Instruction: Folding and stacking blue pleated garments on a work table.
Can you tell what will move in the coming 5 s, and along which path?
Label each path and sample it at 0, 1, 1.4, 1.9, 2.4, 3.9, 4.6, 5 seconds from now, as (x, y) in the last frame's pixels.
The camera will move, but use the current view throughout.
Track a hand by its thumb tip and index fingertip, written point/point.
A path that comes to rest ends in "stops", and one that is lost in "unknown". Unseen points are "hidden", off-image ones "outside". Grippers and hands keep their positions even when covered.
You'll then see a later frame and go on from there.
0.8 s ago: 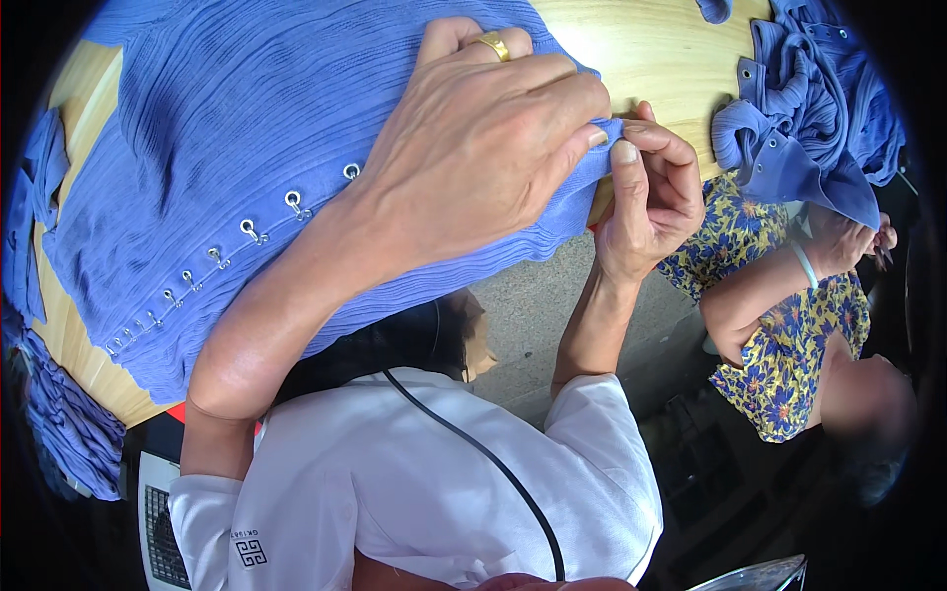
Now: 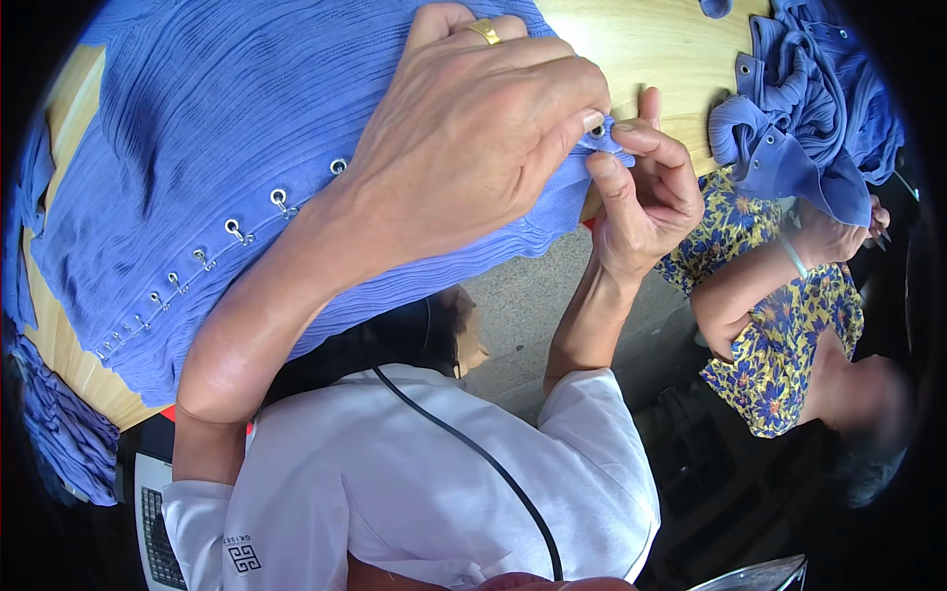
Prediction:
left hand: (577, 123)/(583, 113) (566, 95)/(582, 84) (567, 102)/(580, 95) (558, 97)/(570, 92) (536, 107)/(545, 100) (560, 98)/(577, 85) (543, 83)/(558, 71) (545, 83)/(568, 72)
right hand: (581, 154)/(617, 132) (578, 117)/(594, 106) (592, 116)/(602, 105) (575, 115)/(587, 104) (566, 110)/(581, 106) (593, 101)/(618, 89) (578, 104)/(593, 93) (573, 108)/(589, 94)

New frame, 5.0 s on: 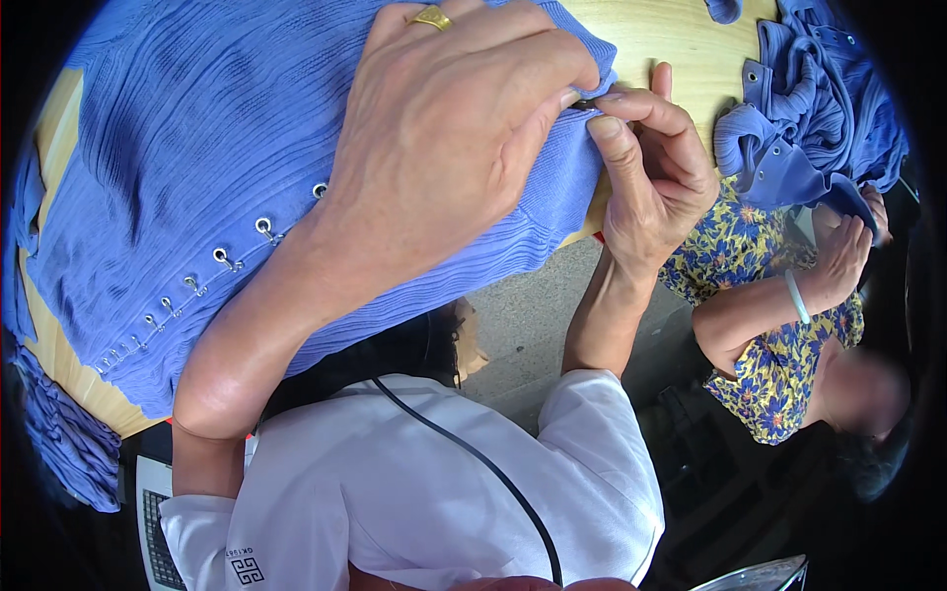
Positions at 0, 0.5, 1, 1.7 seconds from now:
left hand: (552, 94)/(577, 82) (541, 116)/(573, 96) (541, 130)/(582, 97) (514, 94)/(554, 75)
right hand: (580, 120)/(598, 104) (593, 111)/(609, 95) (596, 122)/(613, 116) (571, 118)/(590, 106)

